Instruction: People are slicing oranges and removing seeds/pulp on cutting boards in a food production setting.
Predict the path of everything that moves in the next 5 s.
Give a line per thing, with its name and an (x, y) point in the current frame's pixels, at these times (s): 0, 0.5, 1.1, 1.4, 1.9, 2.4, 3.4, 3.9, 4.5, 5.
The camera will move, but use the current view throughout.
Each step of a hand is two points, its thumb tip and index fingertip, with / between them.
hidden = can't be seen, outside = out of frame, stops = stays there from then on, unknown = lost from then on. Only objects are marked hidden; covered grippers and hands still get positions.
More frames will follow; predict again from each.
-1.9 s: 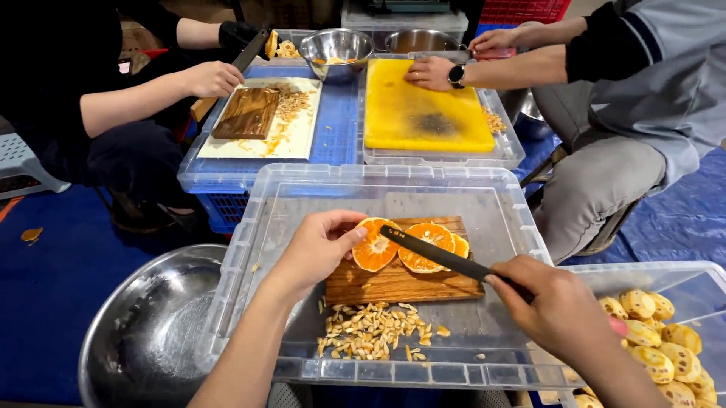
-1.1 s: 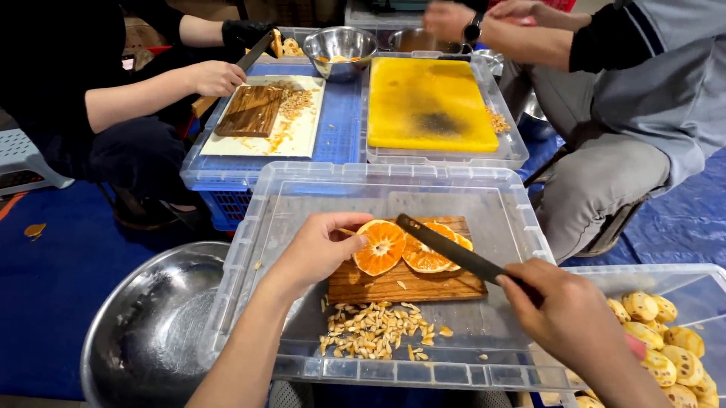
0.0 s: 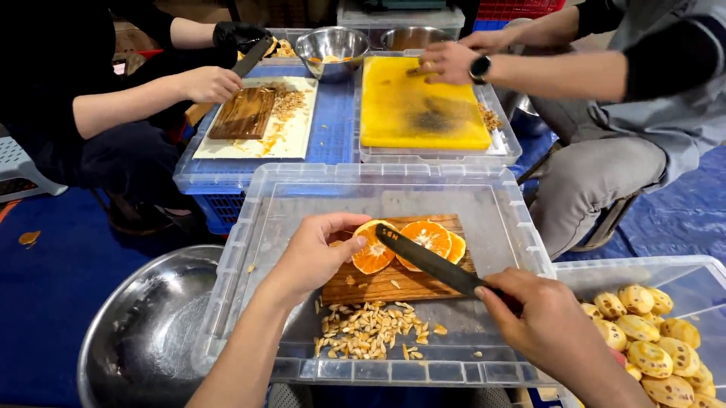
left hand: (366, 239)/(377, 225) (366, 240)/(378, 228) (363, 236)/(374, 225) (360, 241)/(372, 224) (363, 241)/(374, 229) (358, 234)/(366, 223) (353, 242)/(365, 216) (361, 229)/(366, 218) (366, 231)/(374, 224) (364, 235)/(375, 231)
right hand: (483, 294)/(479, 293) (479, 294)/(472, 307) (495, 288)/(490, 300) (492, 290)/(488, 293) (485, 293)/(480, 292) (482, 289)/(480, 284) (491, 293)/(487, 288) (482, 286)/(477, 283) stops

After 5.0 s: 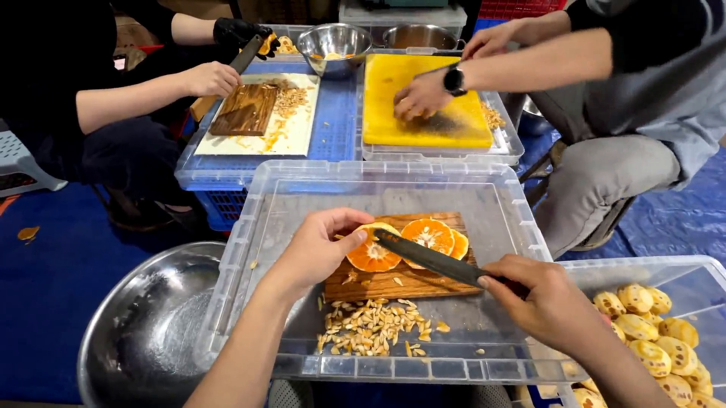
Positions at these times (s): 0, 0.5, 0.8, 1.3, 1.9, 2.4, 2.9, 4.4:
black-bladed knife with pink handle: (476, 277) (473, 269) (478, 272) (471, 289) (466, 292) (461, 296) (468, 283) (471, 288)
peeled orange half: (373, 248) (374, 246) (373, 245) (372, 241) (350, 220) (361, 221) (370, 234) (376, 239)
left hand: (367, 232)/(378, 228) (365, 231)/(379, 224) (362, 230)/(379, 225) (355, 230)/(370, 216) (331, 214)/(341, 196) (352, 231)/(362, 202) (358, 226)/(367, 213) (374, 226)/(382, 214)
right hand: (484, 281)/(479, 281) (484, 278)/(480, 272) (490, 279)/(486, 275) (479, 297)/(471, 286) (467, 301)/(463, 290) (465, 307)/(460, 301) (474, 291)/(477, 294) (476, 291)/(482, 301)

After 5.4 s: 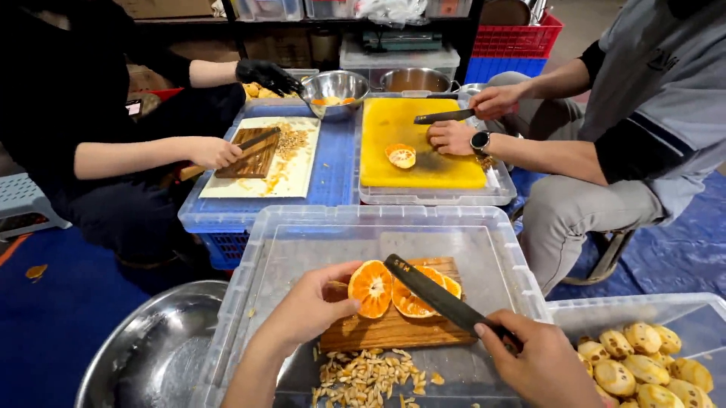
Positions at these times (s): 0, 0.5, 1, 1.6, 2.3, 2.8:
peeled orange half: (371, 289) (363, 292) (362, 271) (366, 266) (362, 275) (348, 277)
left hand: (358, 306)/(373, 267) (355, 284)/(360, 262) (348, 273)/(356, 269) (350, 272)/(358, 250) (347, 280)/(359, 258) (336, 276)/(344, 258)

